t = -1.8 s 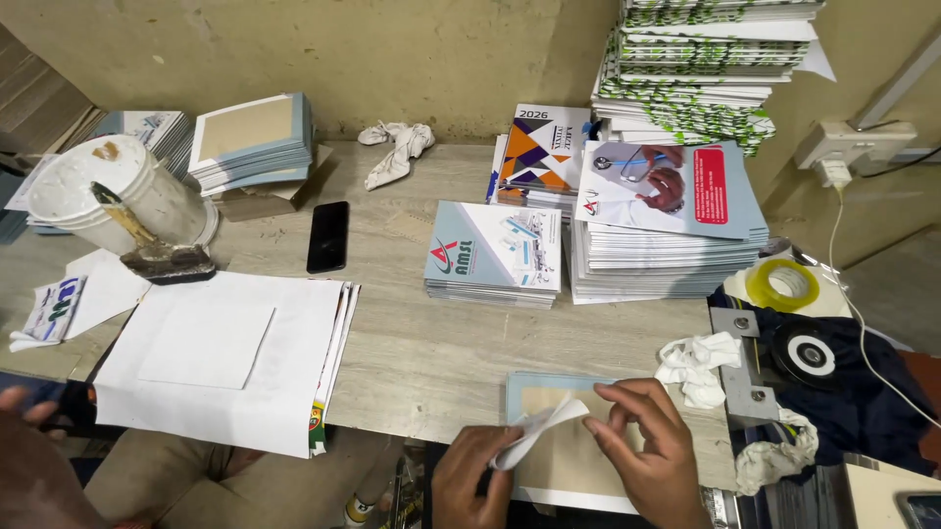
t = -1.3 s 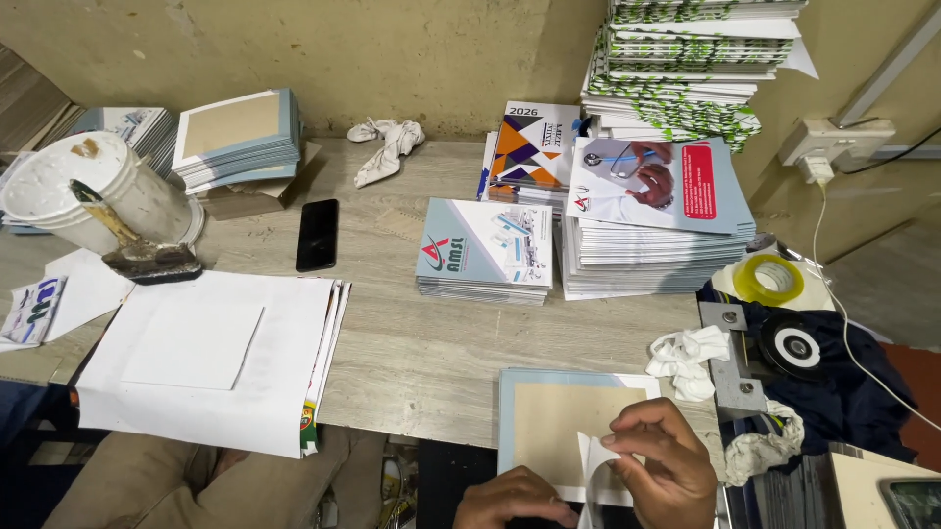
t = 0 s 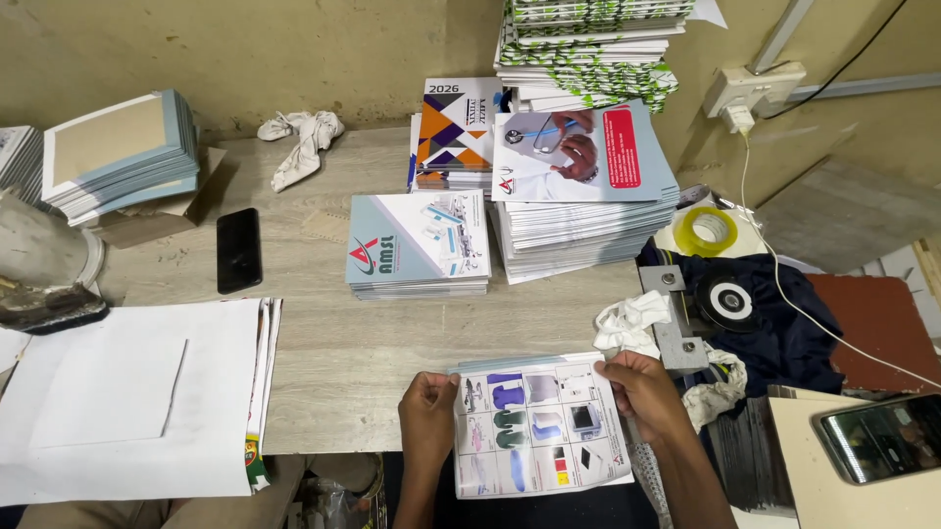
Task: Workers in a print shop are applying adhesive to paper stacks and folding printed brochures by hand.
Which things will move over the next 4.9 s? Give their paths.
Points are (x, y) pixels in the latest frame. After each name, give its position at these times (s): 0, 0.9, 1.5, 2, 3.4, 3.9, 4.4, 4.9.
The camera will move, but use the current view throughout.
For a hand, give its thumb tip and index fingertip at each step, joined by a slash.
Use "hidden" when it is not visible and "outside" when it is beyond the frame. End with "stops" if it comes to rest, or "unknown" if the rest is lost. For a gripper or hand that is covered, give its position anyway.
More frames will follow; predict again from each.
left hand: (454, 374)/(455, 392) (460, 380)/(456, 366) (455, 376)/(458, 371) (455, 376)/(459, 373) (453, 377)/(458, 376) (471, 380)/(473, 372) (465, 371)/(470, 367) (469, 378)/(468, 364)

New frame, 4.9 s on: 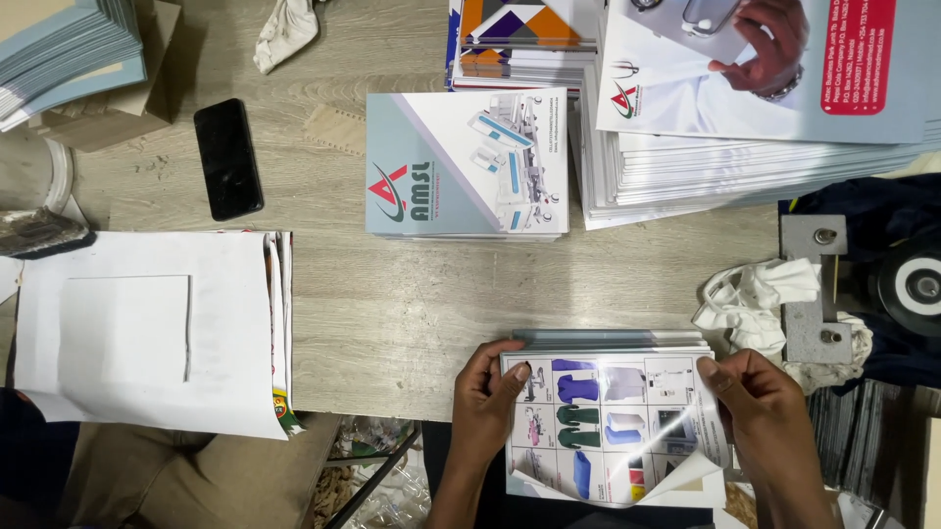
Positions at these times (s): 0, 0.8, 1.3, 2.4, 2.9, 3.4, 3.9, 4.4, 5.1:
printed product sheet: (609, 426) (607, 428) (603, 423) (624, 435) (632, 423) (611, 433) (608, 429) (607, 437) (590, 450)
blue-edged cover board: hidden hidden hidden hidden (618, 427) (611, 436) (608, 430) (607, 438) (590, 452)
left hand: (526, 367)/(525, 345) (515, 357)/(524, 349) (514, 358)/(521, 349) (576, 383)/(566, 324) (669, 408)/(638, 340) (586, 473)/(534, 428) (518, 488)/outside (510, 487)/outside (570, 499)/outside
right hand: (702, 362)/(726, 398) (702, 363)/(725, 400) (703, 361)/(724, 397) (695, 354)/(736, 394) (680, 491)/(732, 503) (697, 496)/outside (707, 493)/(681, 513) (704, 504)/outside outside

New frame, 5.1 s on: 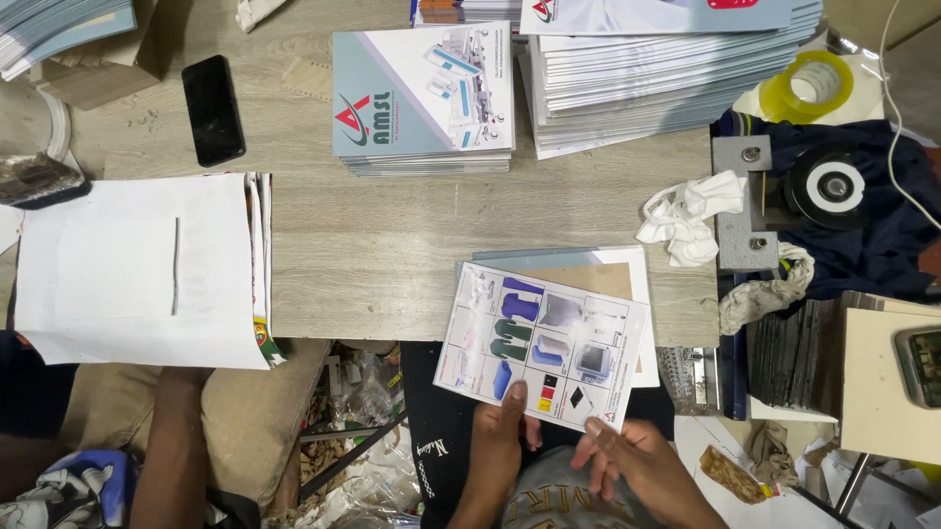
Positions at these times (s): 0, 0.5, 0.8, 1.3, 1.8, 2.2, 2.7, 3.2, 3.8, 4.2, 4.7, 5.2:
printed product sheet: (540, 347) (539, 349) (538, 350) (564, 392) (551, 413) (557, 331) (563, 343) (546, 335) (547, 326) stops
blue-edged cover board: (540, 348) (539, 351) (538, 352) (564, 393) (551, 413) (557, 333) (563, 343) (546, 335) (547, 326) stops
white wiping cloth: (688, 216) (688, 216) (688, 216) (688, 216) (688, 216) (689, 206) (544, 252) (596, 246) (639, 260) (734, 296) (542, 333) (636, 339)
left hand: (519, 384)/(538, 442) (519, 387)/(539, 442) (519, 388)/(539, 443) (551, 445)/(560, 415) (455, 386)/(468, 394) (491, 264)/(464, 262) (473, 273)/(465, 267) (464, 284)/(467, 271) (458, 282)/(459, 268) (489, 251)/(476, 260) (485, 229)/(466, 260) (485, 230)/(469, 261)
right hand: (591, 420)/(574, 466) (587, 422)/(575, 474) (587, 427)/(575, 476) (673, 375)/(653, 364) (676, 366)/(656, 391) (670, 231)/(677, 217) (487, 273)/(514, 276) (525, 260)/(557, 268) (635, 266)/(657, 255) (732, 273)/(732, 308) (458, 364)/(489, 372) (624, 296)/(635, 341)

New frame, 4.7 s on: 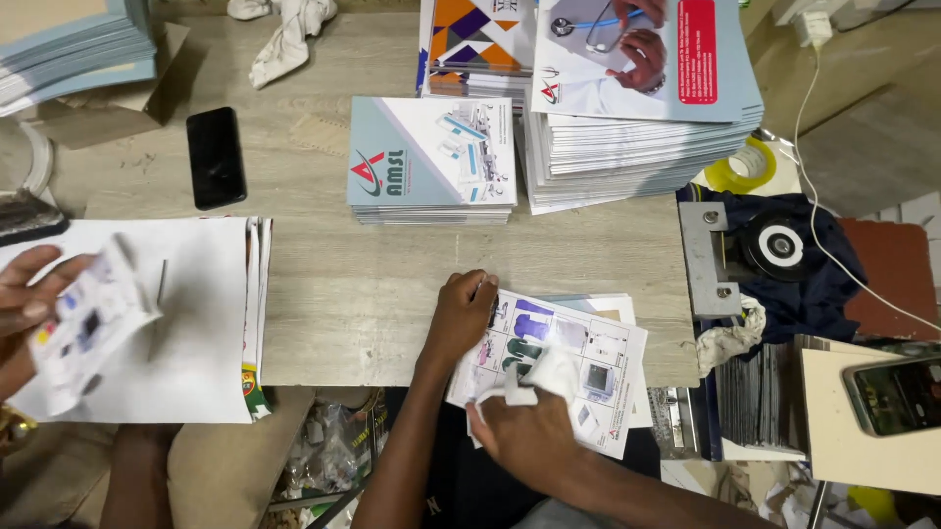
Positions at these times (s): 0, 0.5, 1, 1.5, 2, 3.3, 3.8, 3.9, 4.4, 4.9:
printed product sheet: (551, 367) (548, 370) (550, 369) (548, 367) (573, 356) (557, 370) (561, 360) (558, 366) (563, 369) (526, 356)
blue-edged cover board: (551, 367) (548, 370) (550, 369) (548, 367) (573, 356) (557, 370) (561, 360) (558, 366) (563, 369) (526, 356)
white wiping cloth: (544, 378) (633, 381) (524, 371) (671, 351) (537, 315) (650, 362) (622, 398) (563, 419) (657, 408) (677, 372)
left hand: (493, 277)/(476, 306) (493, 279)/(479, 307) (484, 278)/(472, 307) (621, 406)/(580, 336) (631, 434)/(649, 441) (498, 295)/(486, 290) (491, 294)/(486, 309) (491, 295)/(484, 314) (487, 294)/(485, 316) (424, 275)/(441, 308)
right hand: (467, 409)/(496, 418) (624, 341)/(633, 384) (465, 401)/(495, 423) (700, 297)/(688, 309) (471, 341)/(476, 347) (632, 330)/(635, 360) (511, 392)/(528, 418) (467, 425)/(484, 443) (655, 337)/(655, 366) (664, 328)/(654, 328)

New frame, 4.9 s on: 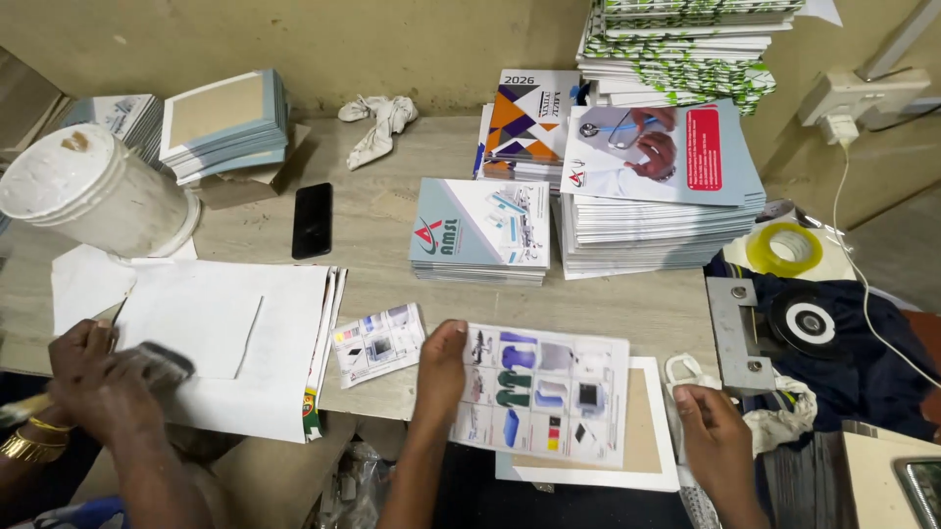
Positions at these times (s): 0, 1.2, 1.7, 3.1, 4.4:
printed product sheet: (540, 394) (476, 224) stops
blue-edged cover board: (540, 394) (476, 224) stops
white wiping cloth: (691, 433) (674, 375) (671, 395) stops
printed product sheet: (378, 344) (382, 371) (427, 388) (500, 438) (546, 473)
left hand: (460, 320)/(472, 350) (393, 364)/(400, 335) (413, 366)/(424, 371) (520, 426)/(543, 394) (503, 412)/(501, 410)
right hand: (682, 393)/(675, 394) (671, 335)/(668, 341) (585, 406)/(580, 391) (508, 434)/(500, 439) (545, 414)/(540, 417)

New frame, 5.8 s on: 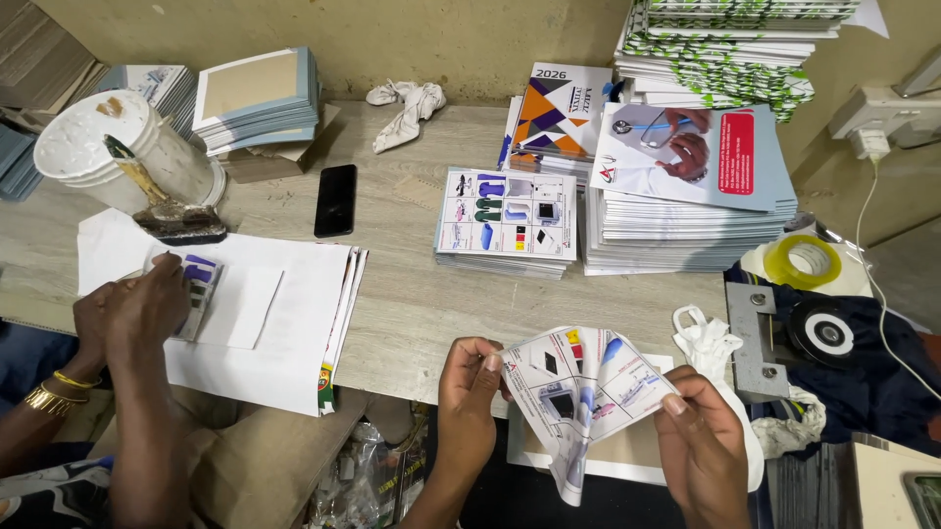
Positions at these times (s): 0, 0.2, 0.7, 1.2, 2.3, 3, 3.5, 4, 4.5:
printed product sheet: (584, 394) (579, 388) (585, 377) (590, 397) (569, 391) (610, 450) (589, 456) (593, 418) (598, 419)
left hand: (497, 357)/(500, 361) (493, 349)/(498, 355) (504, 343)/(500, 336) (563, 351)/(566, 358) (536, 367)/(467, 305) (563, 406)/(564, 406) (502, 388)/(496, 404) (516, 358)/(517, 374) (517, 365)/(514, 379)
right hand: (672, 399)/(664, 399) (666, 394)/(658, 391) (674, 384)/(663, 388) (673, 342)/(665, 305) (630, 383)/(623, 376) (681, 427)/(678, 428) (704, 426)/(703, 439) (666, 368)/(674, 387) (667, 369)/(675, 393)

